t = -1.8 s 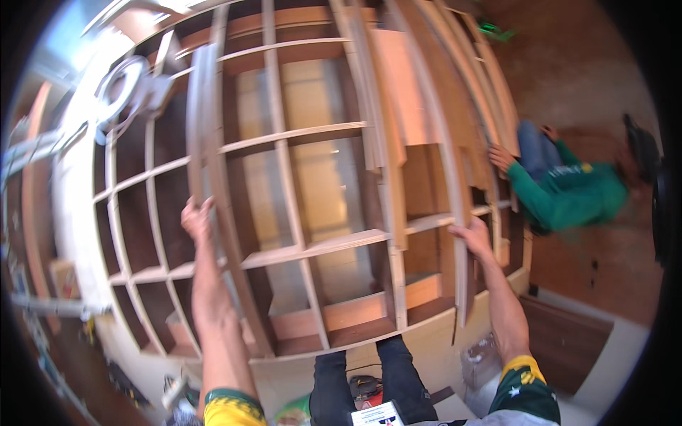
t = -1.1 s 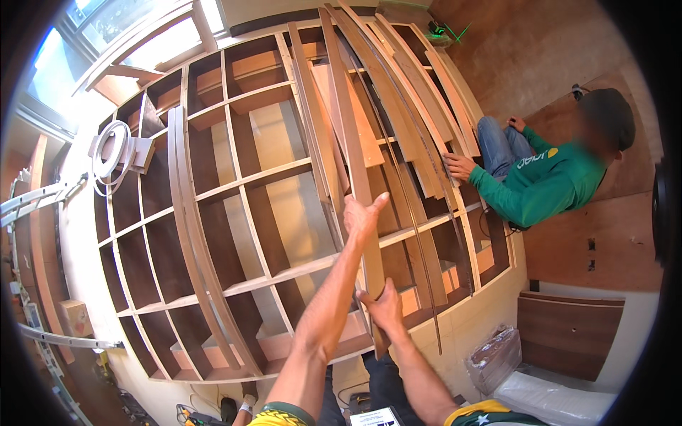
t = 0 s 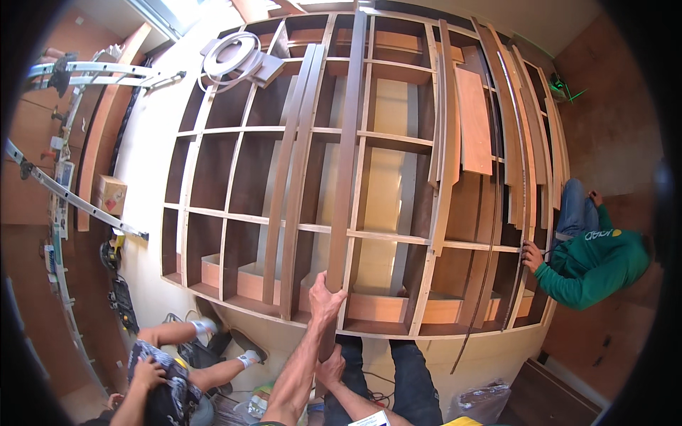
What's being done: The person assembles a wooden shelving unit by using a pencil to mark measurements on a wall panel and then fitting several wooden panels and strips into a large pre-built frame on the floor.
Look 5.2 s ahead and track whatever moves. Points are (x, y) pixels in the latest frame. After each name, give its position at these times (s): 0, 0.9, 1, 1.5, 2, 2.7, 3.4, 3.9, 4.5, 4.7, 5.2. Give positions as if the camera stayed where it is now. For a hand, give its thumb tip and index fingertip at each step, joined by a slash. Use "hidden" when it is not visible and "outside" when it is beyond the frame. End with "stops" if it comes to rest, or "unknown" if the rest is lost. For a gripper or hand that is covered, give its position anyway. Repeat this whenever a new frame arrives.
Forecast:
long brown laminate strip: (345, 170) (307, 163) (307, 158) (306, 168) (310, 160) stops
medium-length wood strip: (449, 138) (449, 138) (449, 138) (453, 169) (457, 136) (527, 145) (537, 142) stops
wide plywood board: (474, 120) (474, 120) (474, 120) (474, 120) (474, 120) (474, 120) (474, 120) (468, 129) (464, 144) (468, 159) (469, 175)
left hand: (343, 288)/(331, 273) (311, 257)/(294, 228) (312, 258)/(293, 229) (313, 294)/(285, 278) (311, 315)/(285, 297) (369, 291)/(359, 271) (447, 185)/(418, 158) (445, 181)/(431, 174) (443, 170)/(417, 146) (448, 170)/(421, 139) (441, 167)/(418, 143)
right hand: (312, 351)/(331, 345) (369, 273)/(395, 266) (415, 248)/(441, 243) (433, 213)/(436, 219) (440, 211)/(443, 227) (519, 221)/(524, 232) (477, 177)/(490, 177) (472, 168)/(472, 167) (470, 164)/(463, 170) (472, 183)/(468, 184) (473, 202)/(468, 202)

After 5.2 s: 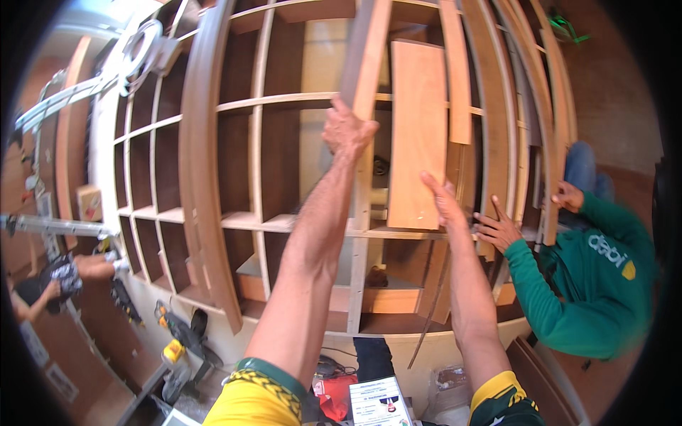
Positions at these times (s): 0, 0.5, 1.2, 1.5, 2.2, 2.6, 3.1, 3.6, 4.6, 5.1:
bundle of brown and pale wood strips: (364, 59) (215, 158) (135, 189) (154, 175) (163, 167) (164, 170) (169, 171) (169, 171) hidden hidden
wide plywood board: (418, 134) (400, 150) (233, 169) (240, 169) (230, 172) stops
left hand: (369, 127)/(333, 98) (268, 267)/(227, 239) (198, 258)/(169, 237) (211, 236)/(184, 218) (212, 231)/(183, 215) (219, 235)/(192, 219) (210, 301)/(208, 302) (294, 378)/(293, 368) (435, 380)/(433, 367) (413, 399)/(411, 389)
right hand: (423, 175)/(424, 170) (402, 193)/(412, 184) (240, 209)/(263, 200) (247, 213)/(272, 202) (245, 225)/(261, 233) (284, 300)/(297, 302) (313, 342)/(320, 340) (361, 425)/(363, 423) outside outside

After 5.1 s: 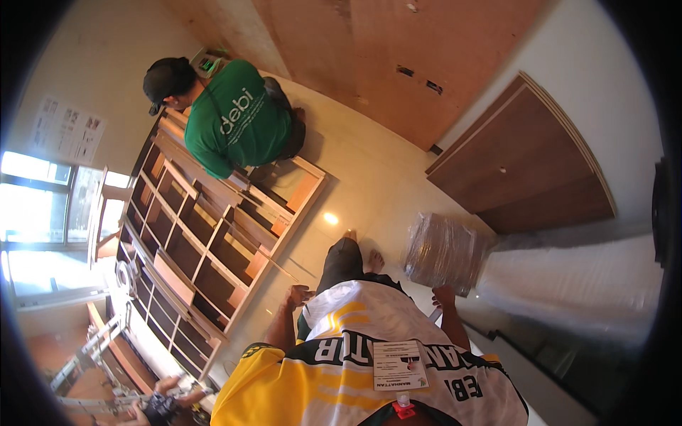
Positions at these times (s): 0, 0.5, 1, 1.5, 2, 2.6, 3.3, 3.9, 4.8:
left hand: (311, 293)/(309, 290) (327, 240)/(325, 239) (309, 209)/(301, 214) (375, 223)/(375, 232) (320, 188)/(323, 195) (321, 194)/(326, 198) (301, 181)/(307, 188) (301, 177)/(305, 184) (306, 185)/(311, 191)
right hand: (434, 290)/(432, 296) (430, 218)/(432, 223) (419, 159)/(423, 165) (383, 101)/(384, 104) outside outside outside stops

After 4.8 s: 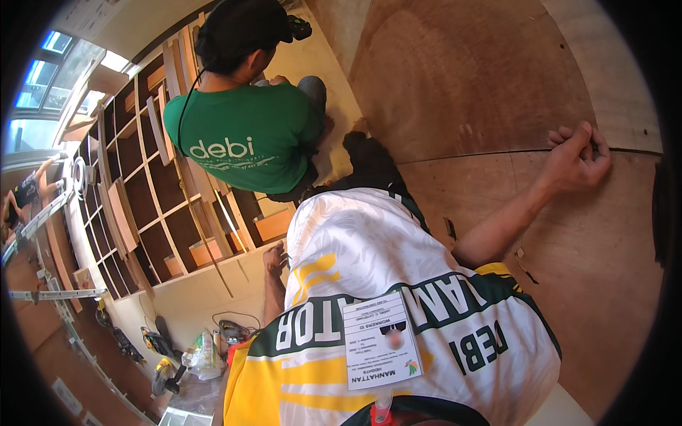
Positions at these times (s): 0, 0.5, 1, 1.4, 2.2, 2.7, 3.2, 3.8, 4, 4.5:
left hand: (281, 242)/(283, 245) (280, 224)/(282, 226) (299, 262)/(301, 265) (297, 287)/(295, 287) (289, 322)/(285, 316) (298, 364)/(297, 361) (269, 354)/(269, 348) (256, 304)/(254, 297) (275, 286)/(270, 280) (228, 290)/(218, 292)
right hand: (583, 119)/(586, 129) (581, 129)/(585, 136) (574, 112)/(582, 124) (493, 153)/(488, 157) (393, 274)/(395, 277) (314, 285)/(318, 283) (299, 297)/(302, 289) (366, 280)/(369, 274) (385, 256)/(385, 249) (292, 237)/(289, 227)

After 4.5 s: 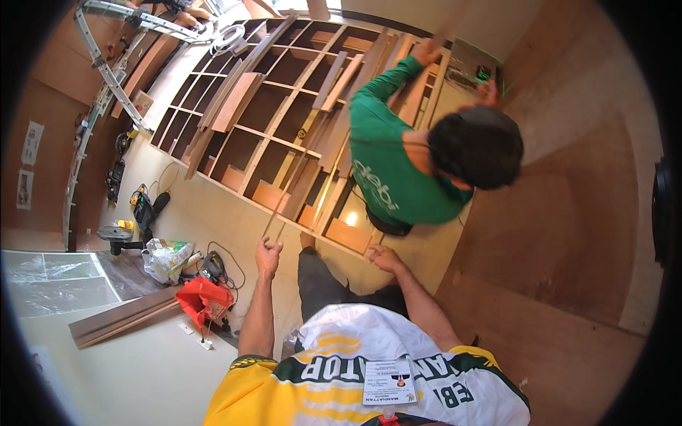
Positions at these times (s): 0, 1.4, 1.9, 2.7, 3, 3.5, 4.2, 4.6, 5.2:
short plywood batten: (329, 81) (329, 77) (267, 179) (414, 306) (446, 298) (451, 265) (447, 258) (448, 258) (441, 266)
short plywood batten: (343, 82) (333, 76) (273, 179) (422, 295) (452, 284) (431, 243) (465, 192) (485, 186) (450, 202)
left hand: (281, 244)/(268, 237) (325, 93)/(326, 97) (232, 215)/(238, 216) (401, 294)/(404, 278) (435, 310)/(438, 302) (437, 248)/(432, 233) (480, 195)/(475, 178) (477, 196)/(484, 186) (449, 206)/(453, 208)
right hand: (369, 257)/(370, 247) (333, 172)/(354, 158) (264, 193)/(260, 182) (409, 329)/(417, 327) (430, 318)/(436, 319) (438, 278)/(444, 280) (435, 272)/(444, 270) (436, 272)/(446, 270) (425, 292)/(433, 287)

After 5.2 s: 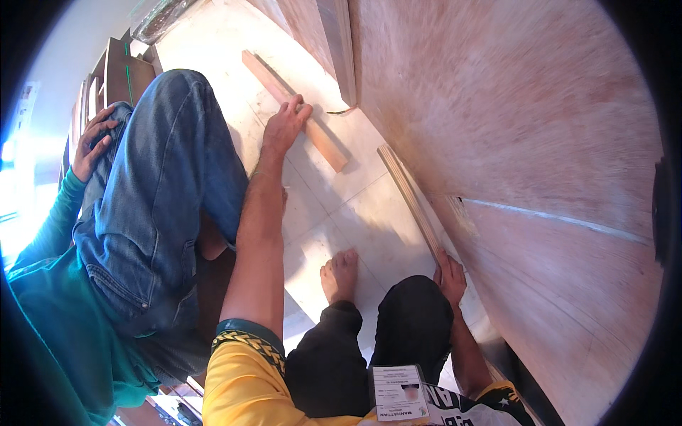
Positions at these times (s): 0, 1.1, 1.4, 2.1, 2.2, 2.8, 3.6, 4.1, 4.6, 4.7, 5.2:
left hand: (298, 120)/(306, 111) (311, 84)/(311, 78) (318, 90)/(326, 78) (309, 73)/(306, 76) (314, 73)/(311, 77) (317, 72)/(311, 71) (312, 72)/(307, 71) (311, 72)/(307, 71) (311, 72)/(306, 71) (314, 74)/(310, 73) (321, 69)/(319, 73)
right hand: (440, 266)/(442, 249) (430, 251)/(438, 231) (429, 250)/(436, 231) (430, 251)/(437, 232) (430, 252)/(437, 233) (431, 256)/(438, 235) stops

